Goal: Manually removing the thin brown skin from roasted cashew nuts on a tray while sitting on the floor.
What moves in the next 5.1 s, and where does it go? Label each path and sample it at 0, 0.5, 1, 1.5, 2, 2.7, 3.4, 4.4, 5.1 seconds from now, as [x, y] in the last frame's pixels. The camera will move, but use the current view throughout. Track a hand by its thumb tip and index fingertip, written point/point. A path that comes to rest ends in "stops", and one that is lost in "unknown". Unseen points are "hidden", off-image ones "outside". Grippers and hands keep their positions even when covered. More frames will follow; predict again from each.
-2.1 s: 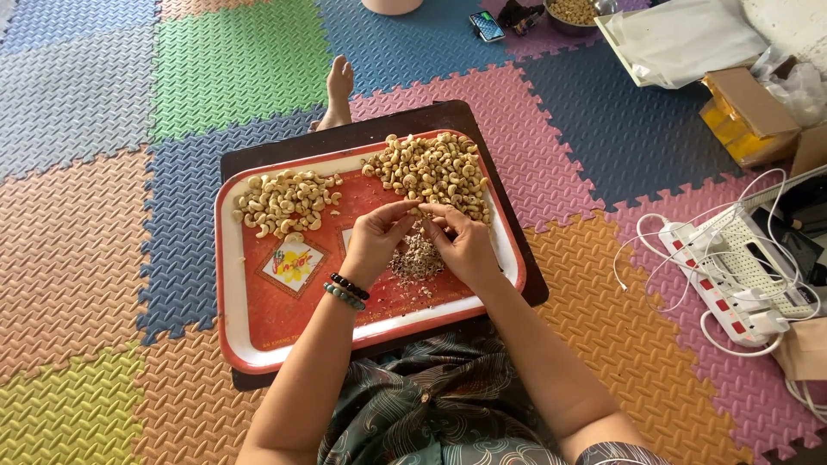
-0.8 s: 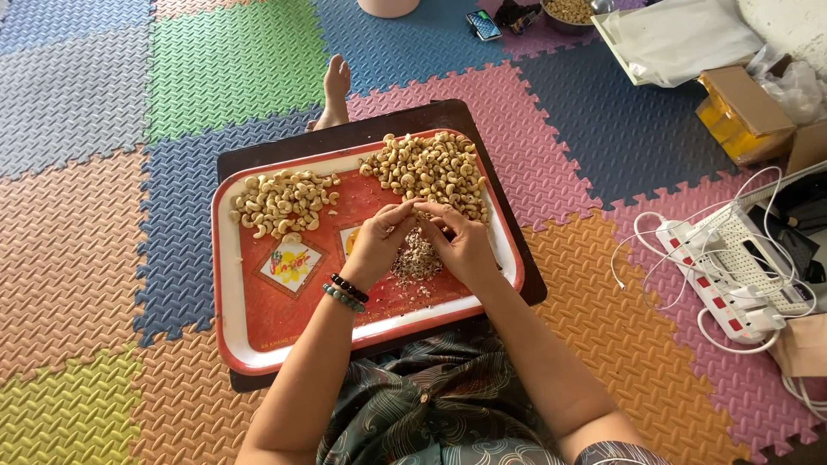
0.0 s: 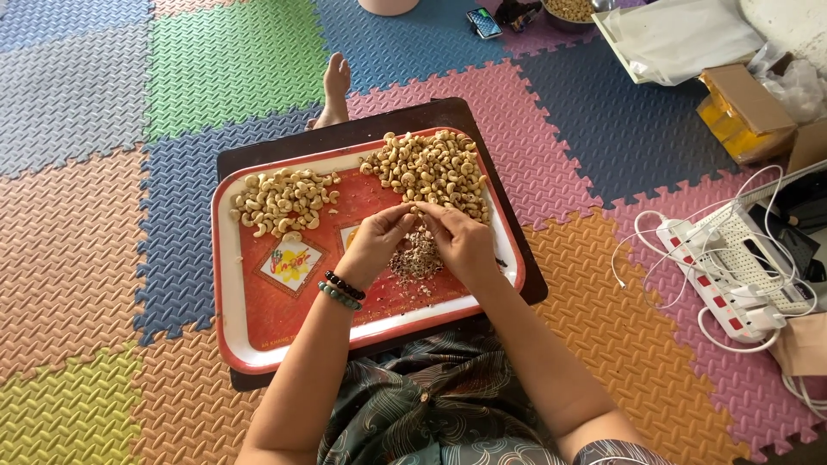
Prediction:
right hand: [426, 220]/[421, 207] [416, 214]/[411, 201] [424, 218]/[418, 208] [418, 218]/[415, 207] [418, 222]/[415, 213] [416, 225]/[412, 213] [410, 229]/[407, 211] [424, 216]/[422, 206] [419, 223]/[420, 210]

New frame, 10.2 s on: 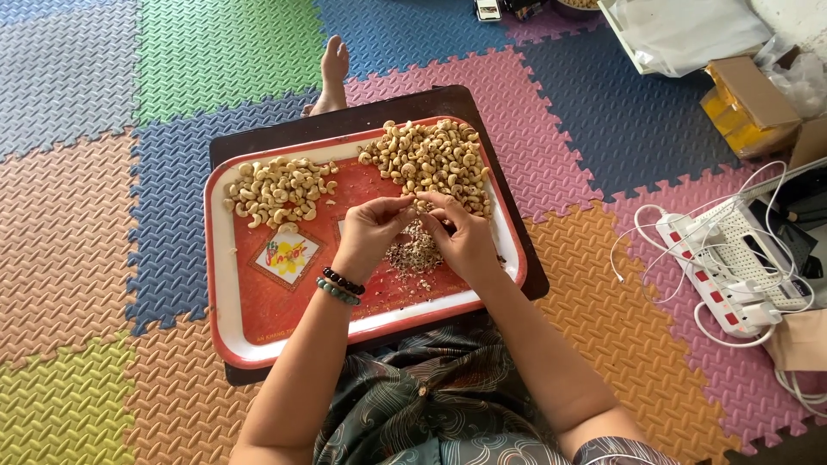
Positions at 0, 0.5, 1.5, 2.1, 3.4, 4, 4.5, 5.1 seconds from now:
small black peeling knife: [447, 225] [502, 253] [448, 223] [450, 225] [455, 215] [446, 219] [450, 222] [458, 215]
left hand: [414, 211]/[410, 199] [413, 209]/[409, 208] [414, 208]/[411, 201] [415, 209]/[412, 204] [416, 215]/[415, 198] [420, 213]/[416, 204] [420, 217]/[421, 213] [412, 216]/[417, 207]
right hand: [422, 215]/[422, 195] [425, 217]/[418, 209] [422, 207]/[418, 192] [425, 211]/[420, 202] [431, 207]/[446, 172] [424, 212]/[431, 175] [424, 219]/[427, 185] [428, 218]/[436, 181]

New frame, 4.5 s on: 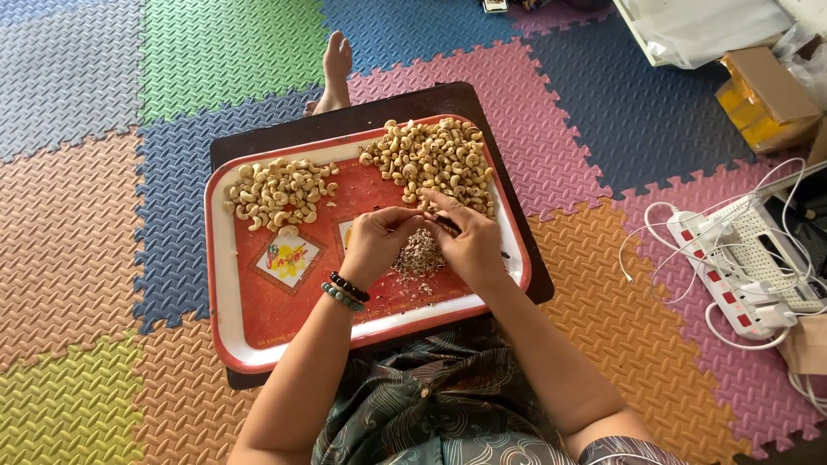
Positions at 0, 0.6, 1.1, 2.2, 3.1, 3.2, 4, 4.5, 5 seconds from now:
cashew nut: [426, 216] [423, 216] [421, 212] [421, 205] [413, 206] [413, 206] [413, 208] [414, 205] [421, 205]
left hand: [420, 220]/[421, 216] [411, 219]/[417, 210] [409, 216]/[409, 205] [409, 214]/[413, 199] [409, 213]/[412, 203] [409, 213]/[412, 203] [403, 207]/[407, 197] [405, 205]/[409, 201] [411, 213]/[412, 196]
right hand: [424, 222]/[426, 188] [428, 222]/[435, 184] [431, 222]/[434, 186] [436, 205]/[428, 182] [421, 217]/[412, 204] [421, 216]/[413, 206] [413, 216]/[404, 199] [420, 217]/[415, 200] [424, 216]/[420, 197]

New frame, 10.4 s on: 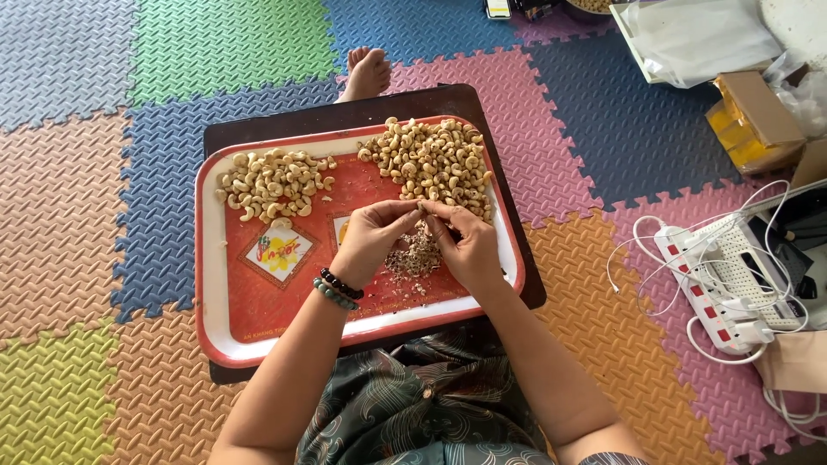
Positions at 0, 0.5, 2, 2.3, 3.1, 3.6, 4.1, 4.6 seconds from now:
left hand: [418, 213]/[416, 203] [419, 216]/[419, 206] [417, 212]/[416, 199] [339, 168]/[330, 156] [405, 217]/[409, 204] [412, 213]/[411, 199] stops
right hand: [426, 216]/[422, 201] [431, 212]/[427, 205] [435, 210]/[430, 200] [425, 220]/[435, 181] [441, 214]/[433, 196] [424, 222]/[417, 207] stops

